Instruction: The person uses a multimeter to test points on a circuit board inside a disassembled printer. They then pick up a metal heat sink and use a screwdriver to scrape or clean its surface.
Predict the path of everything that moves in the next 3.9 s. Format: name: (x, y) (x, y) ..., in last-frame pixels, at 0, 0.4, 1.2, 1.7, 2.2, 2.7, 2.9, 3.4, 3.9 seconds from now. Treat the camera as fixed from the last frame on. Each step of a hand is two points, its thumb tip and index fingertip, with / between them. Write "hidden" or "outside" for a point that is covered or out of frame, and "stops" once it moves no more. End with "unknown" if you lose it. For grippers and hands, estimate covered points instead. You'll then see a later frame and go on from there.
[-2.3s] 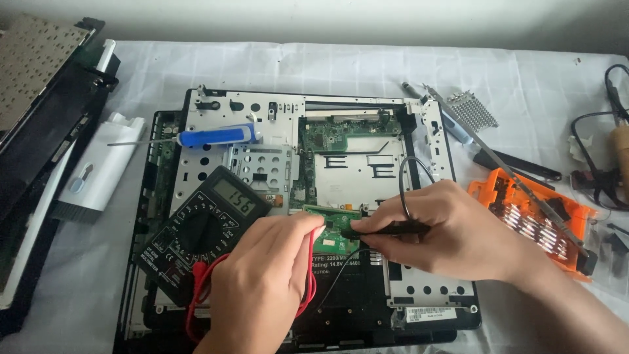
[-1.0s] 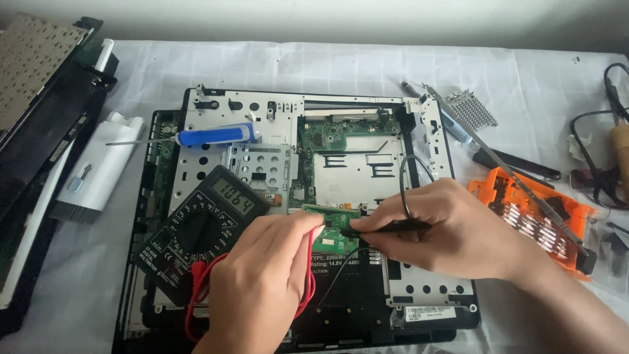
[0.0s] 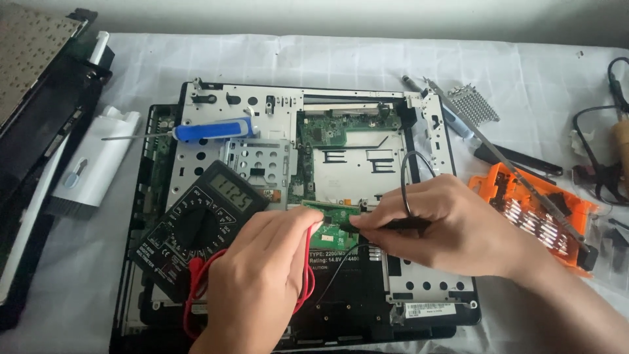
red test probe with lead: (311, 232) (309, 232) (308, 230) (309, 233) (309, 232) (313, 233) (313, 234) (313, 234) (293, 246)
left hand: (310, 227)/(314, 217) (309, 228)/(314, 218) (309, 226)/(315, 216) (309, 225)/(317, 218) (303, 227)/(317, 215) (307, 229)/(318, 218) (309, 228)/(320, 219) (310, 226)/(320, 219) (300, 245)/(309, 229)
right hand: (368, 241)/(352, 226) (364, 242)/(350, 227) (365, 243)/(350, 228) (366, 243)/(351, 229) (365, 242)/(351, 225) (366, 243)/(350, 226) (365, 242)/(350, 227) (365, 245)/(350, 226) (377, 234)/(363, 220)

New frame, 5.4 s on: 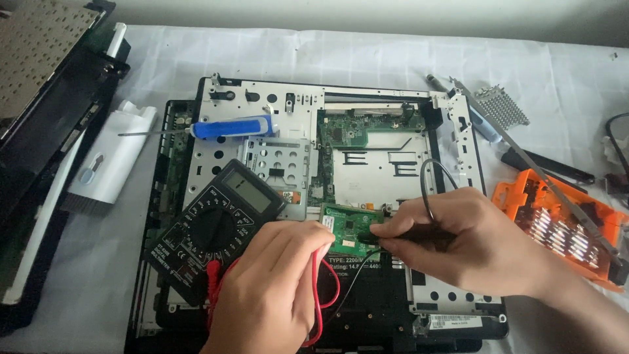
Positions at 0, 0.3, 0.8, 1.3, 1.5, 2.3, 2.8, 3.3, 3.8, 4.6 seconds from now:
black digital multimeter: (214, 229) (214, 229) (214, 229) (214, 229) (214, 229) (214, 229) (214, 229) (214, 229) (197, 238) (194, 235)
red test probe with lead: (316, 257) (324, 260) (329, 260) (327, 259) (309, 248) (313, 253) (313, 256) (246, 178) (280, 236) (280, 236)
black test probe with lead: (411, 233) (411, 234) (410, 234) (411, 235) (410, 235) (409, 235) (399, 235) (386, 163) (244, 182) (258, 193)
left hand: (321, 247)/(327, 239) (325, 249)/(330, 244) (334, 259)/(337, 243) (327, 256)/(335, 237) (310, 248)/(318, 219) (311, 248)/(321, 235) (319, 249)/(322, 235) (212, 191)/(201, 88) (151, 254)/(208, 231) (220, 245)/(196, 220)
right hand: (385, 250)/(373, 238) (386, 248)/(372, 236) (383, 248)/(370, 238) (385, 248)/(369, 240) (385, 248)/(373, 238) (384, 249)/(369, 239) (378, 249)/(363, 237) (403, 164)/(373, 180) (236, 291)/(229, 192) (236, 262)/(232, 211)

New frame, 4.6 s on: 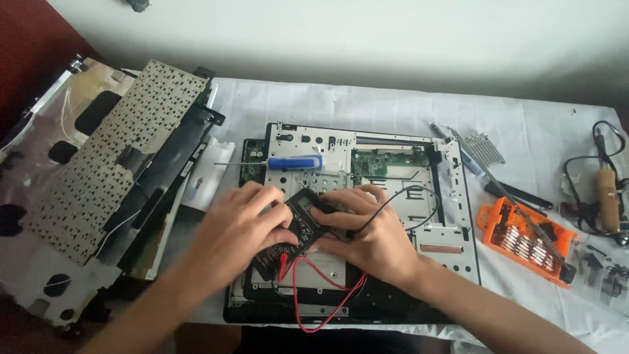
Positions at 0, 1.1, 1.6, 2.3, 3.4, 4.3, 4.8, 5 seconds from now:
black digital multimeter: (290, 232) (291, 228) (297, 232) (304, 227) (328, 217) (487, 123) (568, 149) (568, 149)
red test probe with lead: (334, 236) (334, 236) (362, 270) (324, 237) (320, 217) (439, 155) (486, 149) (512, 145)
black test probe with lead: (326, 206) (395, 216) (399, 259) (334, 195) (337, 187) hidden hidden hidden
perforated metal heat sink: (484, 150) (484, 150) (484, 150) (484, 150) (484, 150) (484, 150) (484, 150) (459, 157)
left hand: (297, 240)/(283, 223) (296, 250)/(286, 224) (367, 260)/(380, 233) (350, 308)/(303, 205) (321, 256)/(315, 188) (451, 150)/(501, 113) (454, 189)/(505, 170) (444, 148)/(456, 135)
right hand: (313, 250)/(313, 218) (386, 230)/(375, 208) (383, 283)/(371, 250) (358, 275)/(354, 213) (356, 260)/(364, 180) (401, 174)/(395, 160) (395, 167)/(408, 165) (397, 178)/(419, 168)

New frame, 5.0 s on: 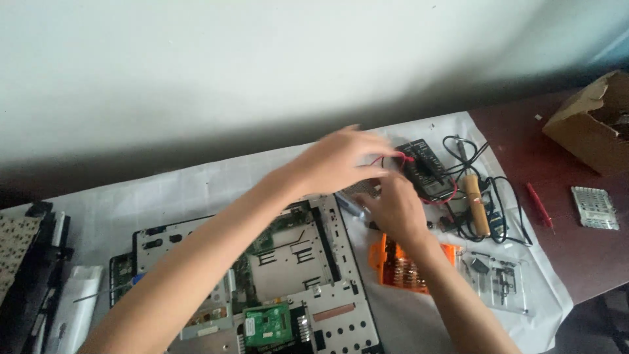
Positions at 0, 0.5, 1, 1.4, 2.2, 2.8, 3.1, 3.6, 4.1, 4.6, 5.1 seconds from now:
perforated metal heat sink: (405, 181) (349, 202) (336, 212) (335, 214) (339, 210) (336, 211) (335, 211) (336, 218) (343, 228) (337, 229) (343, 221)
blue-handled screwdriver: (139, 280) (139, 280) (139, 280) (139, 280) (139, 280) (139, 280) (139, 280) (139, 280) (260, 202) (244, 182) (265, 225)
left hand: (387, 173)/(399, 156) (290, 230)/(295, 194) (323, 219)/(327, 191) (323, 232)/(326, 228) (331, 237)/(331, 222) (326, 229)/(329, 222) (321, 226)/(330, 220) (318, 222)/(326, 216) (267, 216)/(266, 191) (249, 199)/(247, 174) (271, 234)/(255, 216)
right hand: (353, 199)/(375, 185) (356, 204)/(360, 193) (346, 217)/(344, 206) (348, 233)/(336, 195) (333, 253)/(336, 190) (331, 249)/(343, 195) (329, 248)/(342, 195) (339, 253)/(339, 211) (344, 230)/(338, 214) (343, 230)/(336, 213) (347, 227)/(342, 206)

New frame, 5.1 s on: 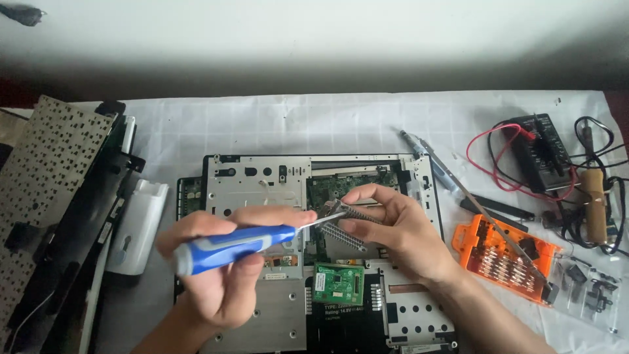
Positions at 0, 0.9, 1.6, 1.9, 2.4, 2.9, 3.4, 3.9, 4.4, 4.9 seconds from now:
perforated metal heat sink: (346, 224) (347, 221) (366, 206) (380, 202) (387, 201) (386, 204) (383, 205) stops
blue-handled screwdriver: (241, 246) (258, 250) (280, 252) (279, 248) (297, 222) (294, 236) (294, 233) (291, 226) (297, 230) (306, 223)
left hand: (252, 254)/(228, 233) (270, 251)/(245, 242) (312, 261)/(284, 243) (314, 245)/(278, 246) (301, 246)/(298, 201) (314, 243)/(301, 227) (315, 245)/(304, 222) (308, 235)/(298, 218) (315, 241)/(310, 218) (317, 234)/(316, 216)
right hand: (350, 228)/(345, 203) (348, 223)/(343, 200) (354, 217)/(353, 195) (362, 210)/(368, 183) (368, 203)/(377, 184) (371, 202)/(378, 187) (369, 204)/(375, 188) stops

